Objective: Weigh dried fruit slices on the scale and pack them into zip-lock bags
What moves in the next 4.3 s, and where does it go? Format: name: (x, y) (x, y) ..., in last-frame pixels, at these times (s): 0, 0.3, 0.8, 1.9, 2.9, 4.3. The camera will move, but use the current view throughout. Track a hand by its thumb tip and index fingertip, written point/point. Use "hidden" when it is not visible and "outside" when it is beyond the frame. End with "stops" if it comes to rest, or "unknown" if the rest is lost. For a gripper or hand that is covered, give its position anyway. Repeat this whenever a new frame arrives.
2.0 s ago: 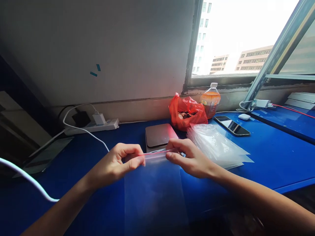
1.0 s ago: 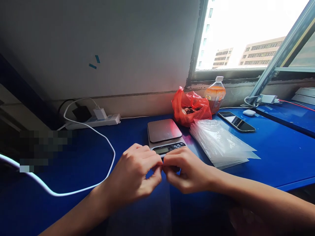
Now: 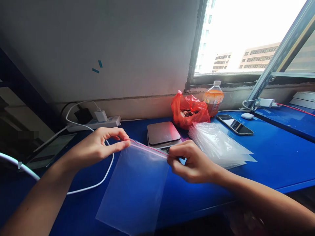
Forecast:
clear zip-lock bag: (135, 187) (137, 184) (144, 190) (132, 188) (262, 132) (221, 141)
left hand: (131, 141)/(127, 147) (131, 141)/(126, 147) (139, 148)/(133, 154) (134, 141)/(132, 144) (150, 151)/(154, 153) (140, 157)/(150, 159)
right hand: (173, 166)/(177, 173) (173, 163)/(177, 171) (167, 159)/(165, 160) (169, 163)/(170, 166) (266, 96)/(268, 96) (187, 117)/(186, 117)

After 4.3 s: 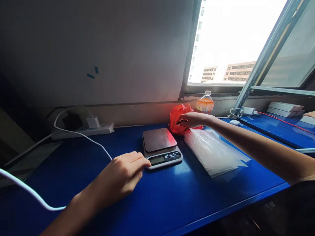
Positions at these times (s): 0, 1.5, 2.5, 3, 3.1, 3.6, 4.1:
digital kitchen scale: (161, 147) (148, 147) (149, 148) stops
left hand: (139, 167)/(149, 169) (142, 170)/(137, 158) (140, 171)/(135, 155) (137, 170)/(136, 155) (136, 171)/(136, 155) stops
right hand: (183, 124)/(182, 124) (160, 163)/(161, 142) (167, 156)/(164, 145) (179, 139)/(174, 134) (187, 128)/(182, 127) (181, 128)/(183, 129) (183, 130)/(185, 125)

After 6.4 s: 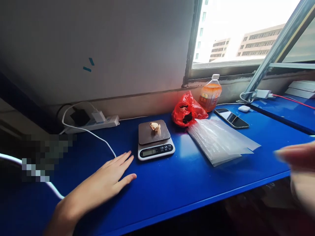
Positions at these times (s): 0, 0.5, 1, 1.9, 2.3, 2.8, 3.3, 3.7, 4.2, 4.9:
clear zip-lock bag: (224, 138) (224, 138) (224, 138) (224, 138) (224, 138) (224, 138) (224, 138) (224, 138) (224, 138) (190, 136)
left hand: (135, 176)/(134, 157) (137, 178)/(134, 158) (137, 179)/(134, 158) (136, 152)/(135, 141) (135, 132)/(137, 128) (133, 137)/(129, 124) (141, 142)/(141, 130) (138, 140)/(138, 128) (138, 141)/(140, 129) (144, 153)/(150, 142)

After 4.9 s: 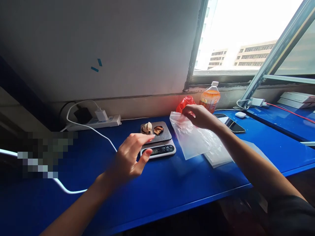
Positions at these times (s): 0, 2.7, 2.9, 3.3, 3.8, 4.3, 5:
clear zip-lock bag: (193, 134) hidden (113, 158) (112, 151) stops
red plastic bag of dried fruit: (187, 106) (187, 106) (186, 109) (185, 115) (188, 115) (193, 113) (194, 117)
right hand: (187, 113)/(183, 116) (198, 120)/(193, 121) unknown

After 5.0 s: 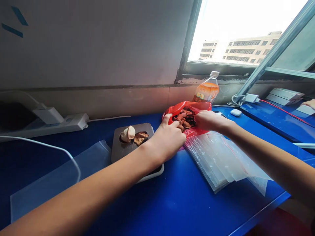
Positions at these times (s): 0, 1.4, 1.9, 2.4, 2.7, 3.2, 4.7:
red plastic bag of dried fruit: (188, 119) (187, 121) (188, 121) (194, 121) (192, 119) (189, 120) (193, 123)
left hand: (175, 138)/(178, 143) (175, 138)/(179, 143) (177, 139)/(180, 144) (193, 120)/(189, 115) (182, 127)/(181, 129) (182, 136)/(179, 134) (188, 125)/(191, 127)

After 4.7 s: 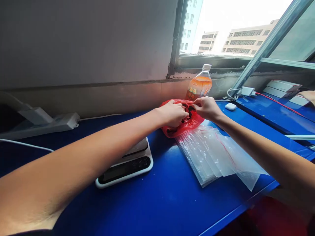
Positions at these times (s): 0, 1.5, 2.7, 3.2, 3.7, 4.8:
clear zip-lock bag: (47, 173) (47, 173) (47, 173) (30, 223) outside outside
red plastic bag of dried fruit: (183, 120) (176, 119) stops
left hand: (179, 122)/(182, 124) (178, 113)/(175, 115) (111, 152)/(111, 141) (48, 227)/(61, 198) outside outside

